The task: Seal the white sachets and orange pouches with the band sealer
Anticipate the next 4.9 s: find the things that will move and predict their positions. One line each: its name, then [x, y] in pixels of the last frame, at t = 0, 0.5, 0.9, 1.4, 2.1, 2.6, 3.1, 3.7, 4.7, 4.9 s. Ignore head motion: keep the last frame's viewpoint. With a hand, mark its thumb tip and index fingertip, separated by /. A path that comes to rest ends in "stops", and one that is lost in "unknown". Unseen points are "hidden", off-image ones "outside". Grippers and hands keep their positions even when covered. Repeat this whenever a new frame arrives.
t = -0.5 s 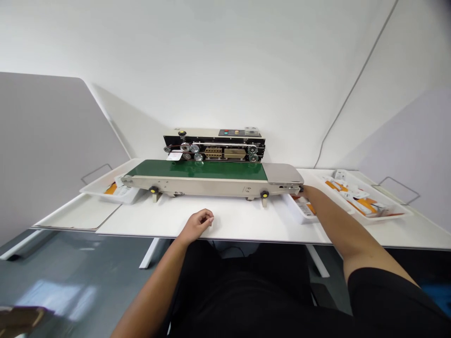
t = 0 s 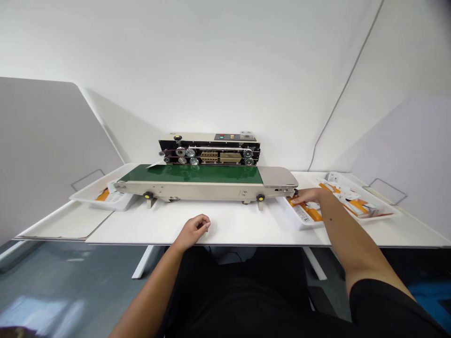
bunch of white and orange sachets: [309, 211] [309, 212] [309, 212] [309, 198] [334, 170] [216, 218] [222, 206] stops
left hand: [210, 223]/[209, 225] [211, 223]/[210, 226] [211, 224]/[210, 226] [210, 224]/[210, 227] [211, 225]/[210, 228] [203, 216]/[205, 214] [217, 227]/[219, 211] [217, 228]/[220, 214] [209, 225]/[210, 221] [209, 225]/[207, 222]
right hand: [293, 206]/[289, 202] [297, 211]/[288, 203] [298, 213]/[287, 203] [297, 188]/[303, 177] [343, 162]/[351, 165] [218, 224]/[215, 220] stops

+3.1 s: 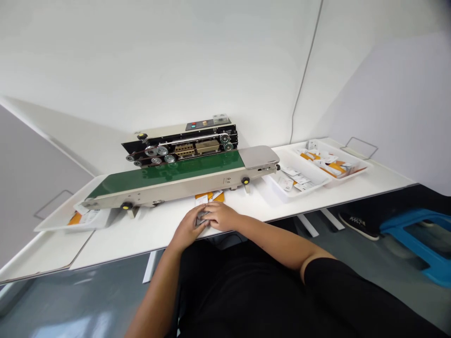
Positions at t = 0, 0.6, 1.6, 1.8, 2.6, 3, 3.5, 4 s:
white sachet: [202, 218] [199, 220] [197, 228] [197, 228] [227, 146] [212, 153] [209, 152] [206, 152]
left hand: [207, 221]/[206, 206] [207, 222]/[207, 208] [198, 222]/[198, 217] [198, 222]/[196, 219] [194, 221]/[193, 220] [195, 221]/[195, 222] [195, 221]/[196, 224] [197, 219]/[197, 216]
right hand: [208, 221]/[201, 221] [209, 218]/[206, 219] [206, 218]/[203, 219] [207, 220]/[203, 218] [239, 151]/[236, 144] [225, 154]/[222, 152] unknown

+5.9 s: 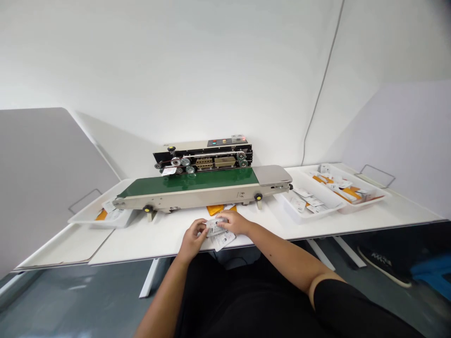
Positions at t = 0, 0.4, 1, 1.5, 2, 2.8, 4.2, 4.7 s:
white sachet: [215, 226] [219, 227] [262, 157] [245, 161] [256, 161] [244, 162] [196, 169] [196, 169]
left hand: [208, 228]/[207, 222] [211, 231]/[208, 225] [211, 230]/[209, 225] [211, 230]/[210, 227] [212, 230]/[212, 230] [212, 230]/[212, 232] [205, 224]/[207, 225] [205, 227]/[204, 225]
right hand: [217, 225]/[214, 220] [221, 226]/[217, 223] [263, 161]/[261, 158] [250, 164]/[249, 164] [259, 162]/[258, 158] [244, 161]/[247, 160] [220, 223]/[217, 220] [224, 224]/[219, 218]

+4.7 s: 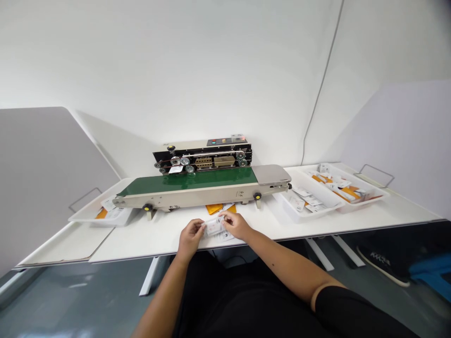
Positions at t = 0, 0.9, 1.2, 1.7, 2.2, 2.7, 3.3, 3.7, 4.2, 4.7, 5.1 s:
white sachet: [214, 226] [217, 230] [216, 231] [216, 232] [213, 224] [257, 152] [255, 160] [253, 162] [250, 160] [254, 160] [236, 162]
left hand: [204, 225]/[203, 224] [212, 230]/[210, 230] [211, 229]/[209, 230] [210, 229]/[208, 229] [212, 229]/[209, 230] [212, 229]/[212, 229] stops
right hand: [223, 223]/[218, 217] [223, 227]/[219, 221] [222, 227]/[222, 223] [221, 225]/[223, 222] [218, 223]/[219, 224] [261, 155]/[260, 152] [256, 159]/[256, 161] [255, 166]/[257, 164] [255, 165]/[256, 163] [257, 164]/[259, 161] [242, 164]/[242, 162]

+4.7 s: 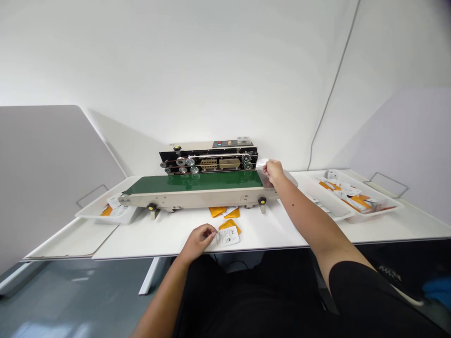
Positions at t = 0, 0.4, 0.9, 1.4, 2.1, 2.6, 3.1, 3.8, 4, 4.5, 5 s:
white sachet: [262, 163] [244, 166] [159, 177] [159, 177] [159, 177] [159, 177] [159, 177] hidden hidden hidden hidden
white sachet: [229, 236] [229, 236] [226, 242] [217, 229] [218, 227] [216, 226] [229, 218] [262, 161] [256, 164] stops
left hand: [216, 233]/[216, 234] [215, 232]/[216, 234] [227, 255]/[231, 234] [212, 230]/[216, 228] [211, 229]/[213, 228] [211, 230]/[215, 225] [219, 248]/[223, 226] [218, 245]/[222, 227] [218, 245]/[223, 230] [218, 245]/[223, 233] [218, 245]/[223, 234]
right hand: [263, 167]/[265, 165] [248, 167]/[248, 165] [226, 228]/[220, 216] [224, 232]/[221, 227] [229, 227]/[223, 219] [223, 234]/[218, 227] [231, 217]/[229, 214] [261, 164]/[261, 162] stops

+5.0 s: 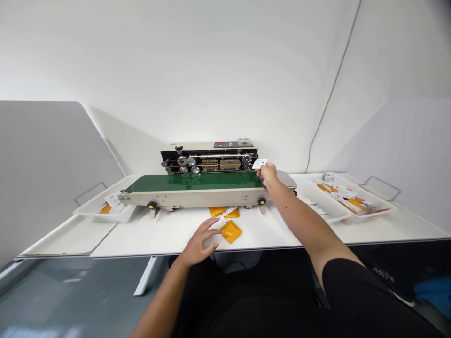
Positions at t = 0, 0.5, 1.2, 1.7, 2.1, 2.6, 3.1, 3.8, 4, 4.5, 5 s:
white sachet: [259, 163] [245, 166] [208, 168] [208, 168] [208, 168] [208, 168] [208, 168] [208, 168] hidden hidden hidden
orange pouch with white back: [231, 232] [231, 232] [226, 231] [227, 232] [226, 238] [226, 237] [226, 231] [225, 231] [224, 234] [222, 237] [223, 232]
left hand: [218, 244]/[223, 233] [218, 243]/[223, 233] [218, 237]/[221, 229] [218, 237]/[221, 232] [216, 234]/[219, 234] [215, 233]/[217, 230] [220, 238]/[222, 236] [218, 234]/[220, 232] [218, 234]/[220, 231] [222, 240]/[225, 229] [217, 233]/[217, 231]
right hand: [258, 168]/[258, 164] [251, 166]/[251, 164] [224, 242]/[224, 220] [229, 234]/[222, 225] [231, 242]/[221, 226] [229, 240]/[224, 231] [228, 241]/[222, 241] [226, 235]/[223, 224] [229, 235]/[221, 227] [231, 237]/[221, 233] [229, 234]/[227, 233]

